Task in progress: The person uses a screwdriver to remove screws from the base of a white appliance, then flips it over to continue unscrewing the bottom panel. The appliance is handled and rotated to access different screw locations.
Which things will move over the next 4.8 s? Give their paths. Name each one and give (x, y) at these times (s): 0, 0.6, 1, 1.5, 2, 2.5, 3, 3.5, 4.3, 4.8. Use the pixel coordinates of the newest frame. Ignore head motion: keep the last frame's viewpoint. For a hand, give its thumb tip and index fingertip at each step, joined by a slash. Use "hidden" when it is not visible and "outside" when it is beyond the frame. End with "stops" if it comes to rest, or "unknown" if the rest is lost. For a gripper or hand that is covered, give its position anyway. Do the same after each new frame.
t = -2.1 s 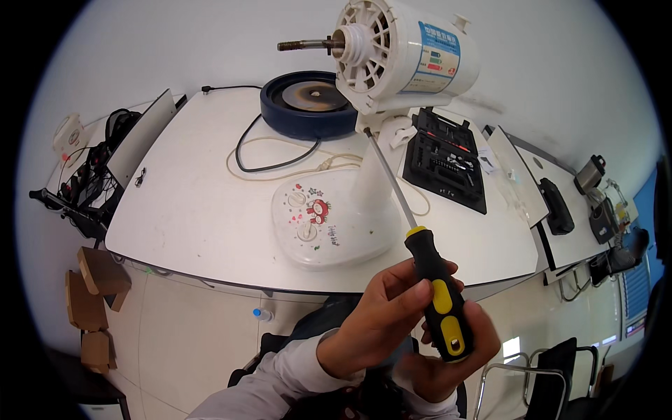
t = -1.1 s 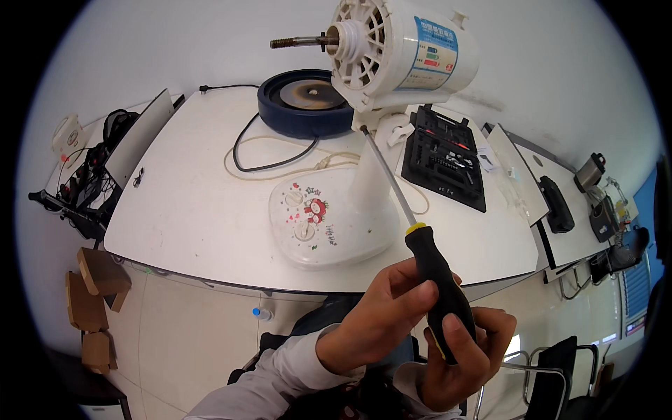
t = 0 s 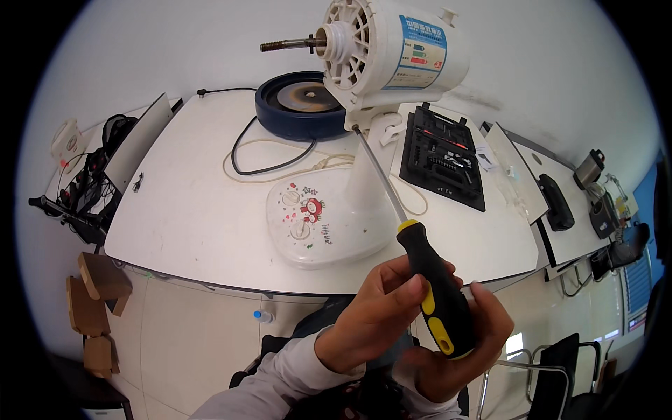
left hand: (412, 281)/(447, 265) (409, 275)/(441, 271) (406, 278)/(441, 260) (408, 278)/(434, 250) (410, 274)/(439, 243) (416, 279)/(432, 240) (412, 272)/(428, 236) (398, 271)/(422, 234) (395, 264)/(413, 226) (403, 271)/(417, 234)
right hand: (396, 335)/(468, 293) (409, 324)/(415, 321) (409, 341)/(480, 295) (411, 320)/(441, 300) (427, 325)/(454, 300) (427, 325)/(454, 293) (433, 326)/(469, 298) (396, 334)/(391, 338) (402, 339)/(442, 328) (417, 322)/(437, 323)

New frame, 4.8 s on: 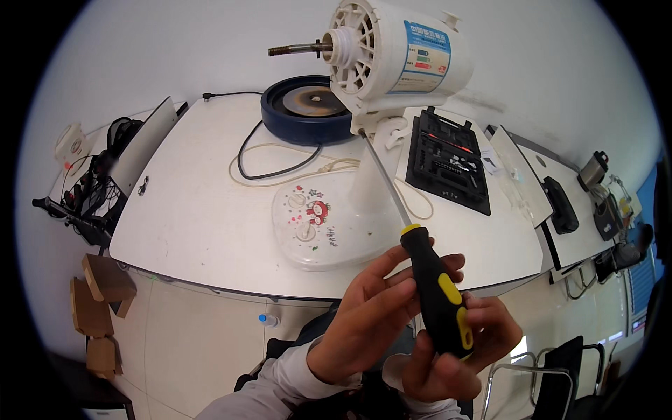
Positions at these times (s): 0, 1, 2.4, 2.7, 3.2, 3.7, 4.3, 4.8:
black and yellow screwdriver: (416, 240) (408, 246) (416, 236) (417, 237) (420, 239) (414, 243) (434, 268) (463, 261)
small dark screw: (361, 131) (361, 131) (361, 131) (361, 131) (361, 131) (364, 131) (375, 157) (382, 193)
left hand: (412, 276)/(425, 239) (400, 265)/(419, 229) (375, 209)/(403, 197) (347, 146)/(368, 146) (354, 135)/(367, 136) (353, 137)/(368, 134) (363, 156)/(371, 154) (363, 191)/(371, 187)
right hand: (425, 327)/(446, 327) (404, 346)/(466, 321) (424, 324)/(489, 357) (422, 311)/(496, 341) (420, 315)/(498, 330) (408, 331)/(442, 344) (430, 351)/(475, 369) (507, 304)/(521, 287)

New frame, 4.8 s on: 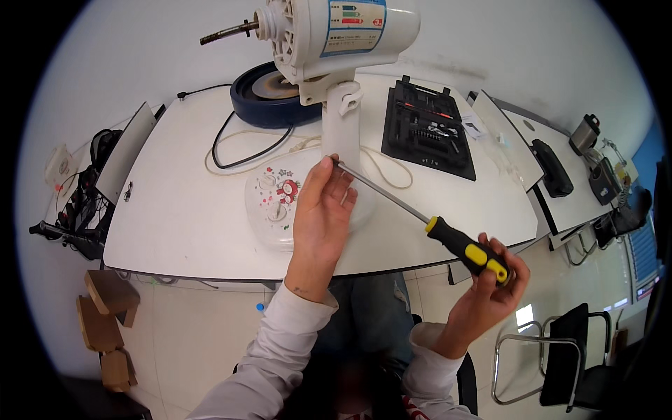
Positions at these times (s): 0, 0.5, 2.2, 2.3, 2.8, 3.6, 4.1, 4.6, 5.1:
black and yellow screwdriver: (438, 228) (432, 229) (452, 269) (465, 239) (455, 166) (463, 162) (469, 201) (422, 190) (409, 196)
small dark screw: (336, 162) (336, 182) (426, 250) hidden hidden hidden hidden hidden hidden
left hand: (322, 163)/(332, 159) (332, 189)/(338, 175) (405, 263)/(402, 254) (372, 263)/(369, 248) (283, 245)/(280, 230) (288, 245)/(278, 223) (286, 244)/(283, 214) (284, 242)/(289, 218) (284, 242)/(289, 217)
right hand: (491, 272)/(508, 253) (471, 246)/(473, 227) (429, 254)/(438, 244) (444, 229)/(453, 223) (449, 168)/(453, 163) (453, 160)/(458, 155) (558, 178)/(539, 193) (515, 151)/(495, 171) (511, 168)/(481, 185)

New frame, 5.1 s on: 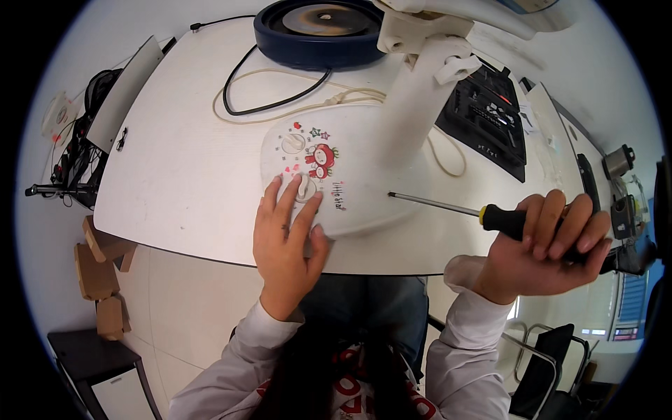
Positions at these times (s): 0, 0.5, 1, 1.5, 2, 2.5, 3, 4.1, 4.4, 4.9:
black and yellow screwdriver: (491, 218) (490, 221) (477, 222) (430, 268) (370, 305) (334, 417) (389, 397) (441, 294) (435, 293) (435, 292)
left hand: (308, 227)/(318, 197) (306, 226)/(317, 197) (309, 228)/(317, 199) (313, 223)/(318, 199) (312, 233)/(311, 210) (273, 303)/(290, 299) (264, 341)/(279, 335) (317, 155)/(294, 117) (450, 87)/(399, 10) (415, 19)/outside
right hand: (608, 239)/(578, 246) (601, 252)/(572, 258) (561, 297)/(537, 263) (425, 305)/(449, 291) (363, 338)/(358, 344) outside outside/(424, 414) (470, 309)/(466, 300) (464, 306)/(460, 297) (464, 306)/(458, 297)

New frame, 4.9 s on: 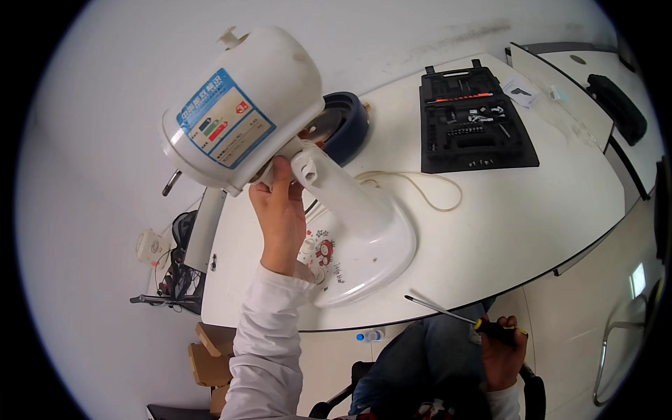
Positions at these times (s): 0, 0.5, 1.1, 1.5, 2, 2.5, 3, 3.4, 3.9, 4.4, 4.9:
black and yellow screwdriver: (482, 325) (479, 329) (472, 332) (474, 335) (468, 332) (465, 325) (465, 326) (445, 335) (345, 316) (325, 317) (307, 304)
white table fan body: (339, 192) (292, 198) (282, 227) (279, 249) (276, 256) (288, 250) (288, 253) (270, 260) (274, 254) stops
left hand: (279, 158)/(282, 135) (213, 170)/(233, 145) (213, 199)/(231, 185) (235, 212)/(252, 205) (239, 225)/(258, 217) (236, 240)/(257, 230) (223, 256)/(251, 246) (236, 298)/(214, 271) (248, 290)/(217, 271) (247, 290)/(215, 272) (251, 286)/(223, 266)
right hand: (518, 330)/(511, 322) (516, 329)/(507, 324) (512, 332)/(502, 327) (511, 336)/(502, 328) (506, 333)/(498, 323) (503, 329)/(494, 319) (491, 349)/(491, 323) (472, 366)/(443, 336) (362, 367)/(369, 327) (340, 377)/(351, 335) (318, 366)/(336, 314)

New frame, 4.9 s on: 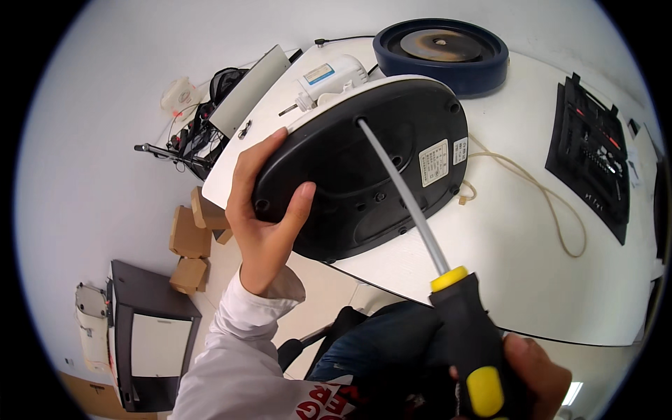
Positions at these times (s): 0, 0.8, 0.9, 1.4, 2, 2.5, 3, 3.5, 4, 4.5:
black and yellow screwdriver: (454, 289) (534, 247) (553, 241) (510, 276) (531, 267) (515, 277) (499, 266) (483, 276) (488, 250) (478, 253)
white table fan body: (359, 152) (356, 142) (359, 137) (353, 132) (352, 132) (349, 132) (354, 130) (367, 133) (382, 143) (386, 147)
left hand: (309, 187)/(279, 137) (328, 181)/(311, 128) (328, 181)/(313, 129) (334, 179)/(324, 123) (339, 185)/(322, 127) (335, 184)/(322, 130) (334, 179)/(325, 124) (329, 180)/(313, 128) (315, 176)/(292, 129) (316, 163)/(285, 121)
right hand: (430, 406)/(516, 338) (560, 315)/(569, 288) (575, 302)/(585, 274) (505, 366)/(546, 304) (542, 348)/(552, 302) (520, 342)/(498, 342) (477, 367)/(538, 315) (492, 349)/(520, 350) (487, 378)/(621, 320) (510, 370)/(604, 346)

